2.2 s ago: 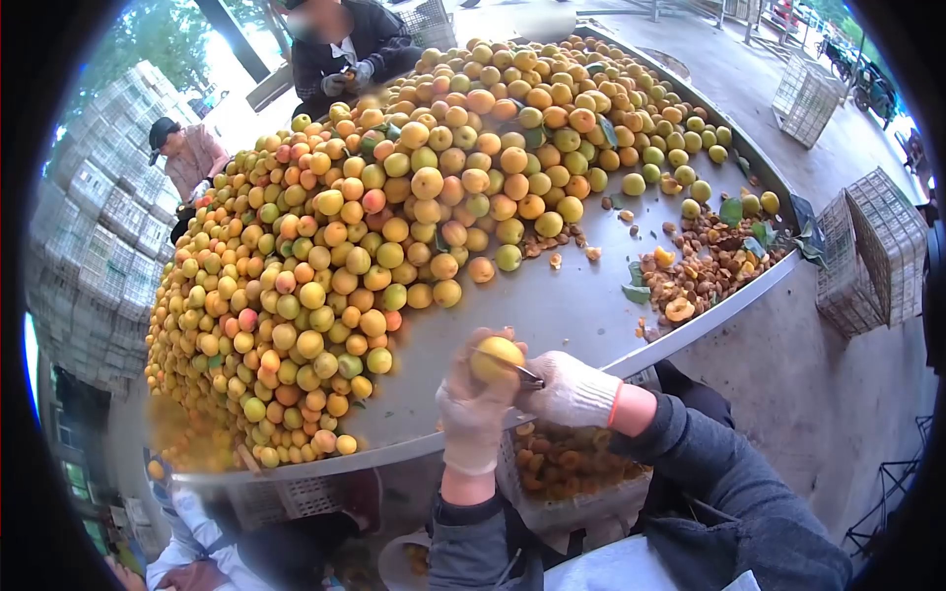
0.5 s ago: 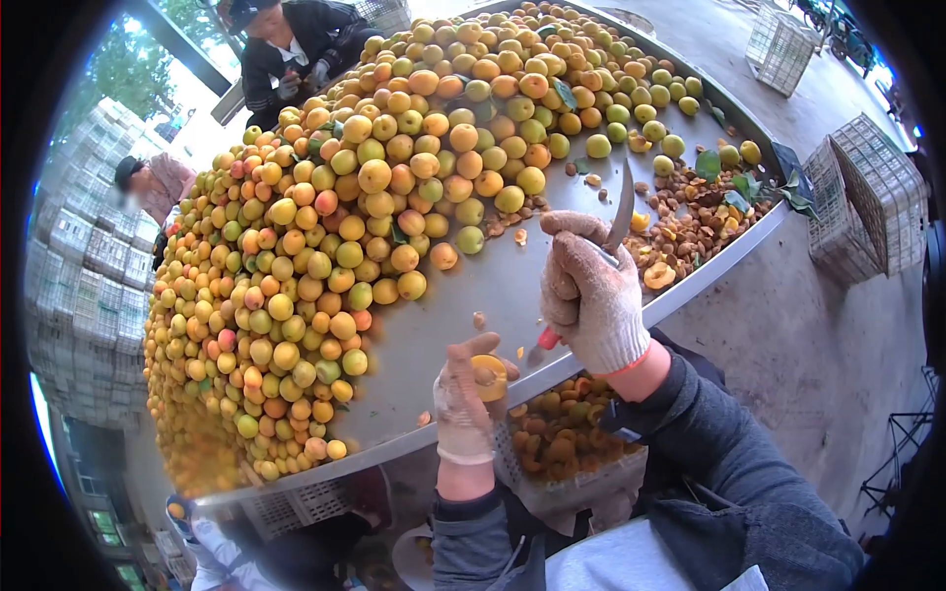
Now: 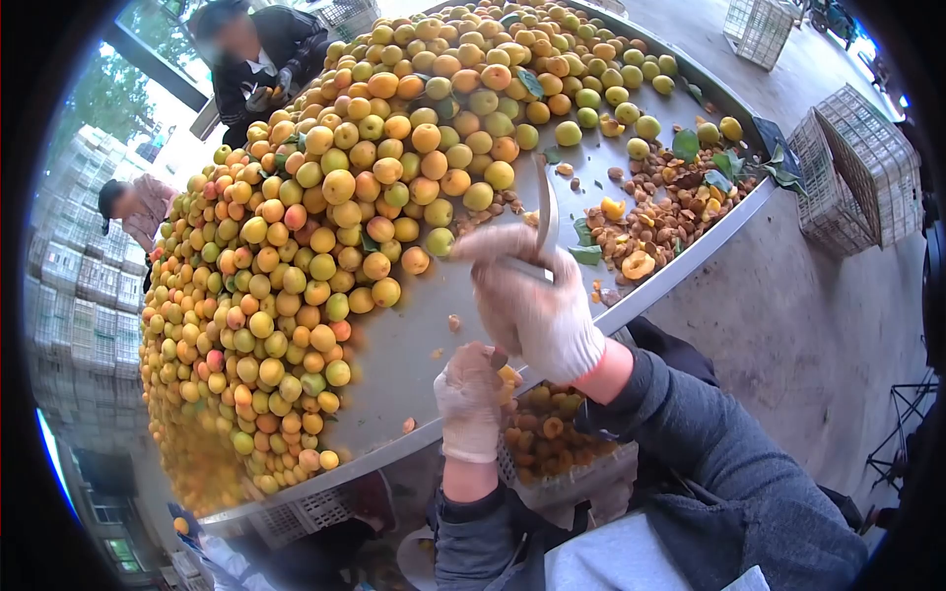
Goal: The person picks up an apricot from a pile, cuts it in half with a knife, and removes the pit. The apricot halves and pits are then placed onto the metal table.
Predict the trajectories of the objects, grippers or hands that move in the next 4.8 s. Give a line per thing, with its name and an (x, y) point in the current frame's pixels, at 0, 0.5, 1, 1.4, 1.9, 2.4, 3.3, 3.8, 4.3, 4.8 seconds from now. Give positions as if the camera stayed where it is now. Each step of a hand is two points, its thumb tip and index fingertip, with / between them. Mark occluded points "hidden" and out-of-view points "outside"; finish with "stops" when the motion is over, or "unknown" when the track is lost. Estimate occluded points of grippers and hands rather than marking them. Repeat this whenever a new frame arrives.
curved knife with red handle: (542, 251) (539, 246) (547, 241) (471, 320) (437, 386) (548, 243) (481, 309) (506, 279) (477, 329) (466, 357)
yellow apricot: (504, 383) (489, 384) (460, 357) (440, 359) (448, 349) (542, 426) hidden hidden hidden hidden
yellow-green apricot: (386, 293) (386, 293) (386, 293) (386, 293) (386, 293) (386, 293) (386, 293) (389, 307) (394, 329) (420, 340)
orange-yellow apricot: hidden hidden hidden hidden hidden hidden (378, 367) (389, 289) (383, 307) (383, 307)
left hand: (479, 343)/(498, 354) (465, 341)/(488, 344) (430, 335)/(454, 324) (414, 346)/(425, 324) (429, 346)/(439, 327) (495, 430)/(485, 394) (358, 376)/(359, 343) (396, 299)/(373, 281) (375, 335)/(398, 306) (397, 350)/(425, 322)
right hand: (475, 297)/(460, 273) (488, 249)/(478, 230) (511, 222)/(507, 206) (459, 327)/(459, 303) (469, 369)/(474, 355) (525, 235)/(509, 231) (465, 346)/(454, 340) (479, 309)/(465, 304) (472, 357)/(460, 348) (464, 368)/(450, 360)

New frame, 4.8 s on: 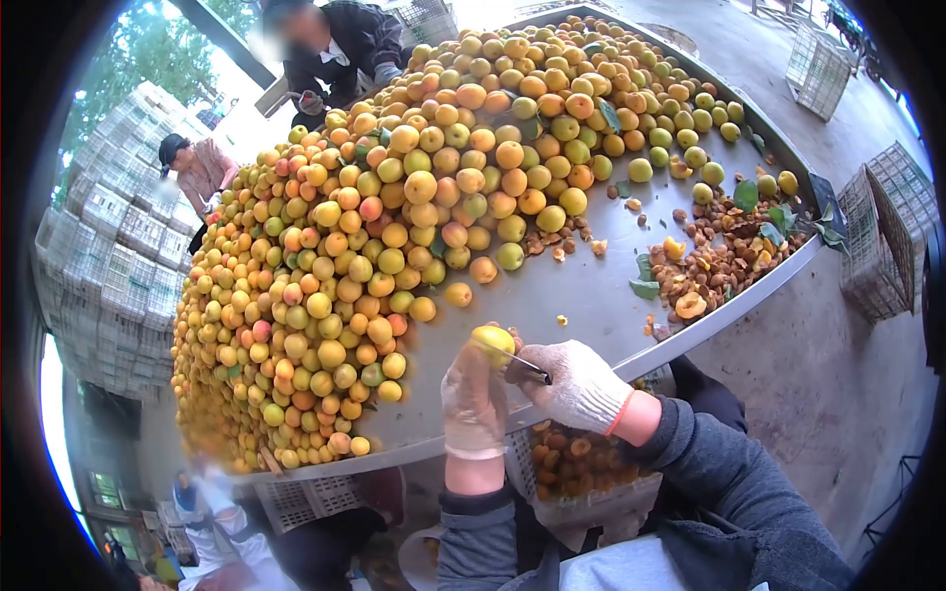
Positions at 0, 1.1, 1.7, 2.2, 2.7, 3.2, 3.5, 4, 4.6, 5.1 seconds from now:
curved knife with red handle: (529, 368) (538, 374) (541, 373) (541, 373) (536, 378) (589, 314) (624, 299) (638, 314) (613, 275) (520, 356)
yellow-green apricot: (492, 346) (511, 365) (515, 361) (517, 365) (486, 364) (522, 366) (503, 375) (557, 379) (541, 382) (492, 338)
left hand: (471, 352)/(496, 330) (532, 378)/(511, 343) (531, 378)/(513, 331) (543, 383)/(507, 339) (508, 378)/(479, 336) (489, 363)/(493, 338) (476, 352)/(509, 342) (549, 363)/(552, 359) (539, 358)/(545, 354) (485, 342)/(494, 325)
right hand: (526, 378)/(513, 369) (527, 389)/(521, 381) (532, 384)/(515, 368) (529, 391)/(521, 374) (546, 394)/(537, 392) (557, 358)/(540, 349) (582, 336)/(570, 318) (566, 318)/(558, 298) (582, 262)/(577, 247) (523, 360)/(514, 343)

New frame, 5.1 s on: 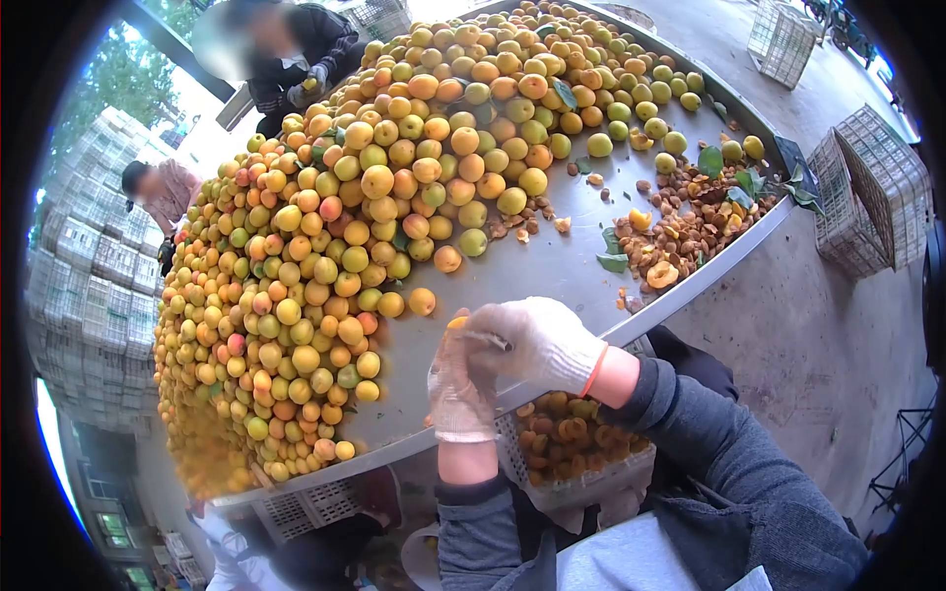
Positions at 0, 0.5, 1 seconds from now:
curved knife with red handle: (488, 340) (546, 278) (545, 272)
yellow-green apricot: (460, 325) (499, 378) hidden
left hand: (452, 330)/(461, 312) (510, 384)/(501, 357) (441, 295)/(423, 290)
right hand: (492, 343)/(480, 327) (530, 288)/(531, 272) (532, 283)/(528, 267)

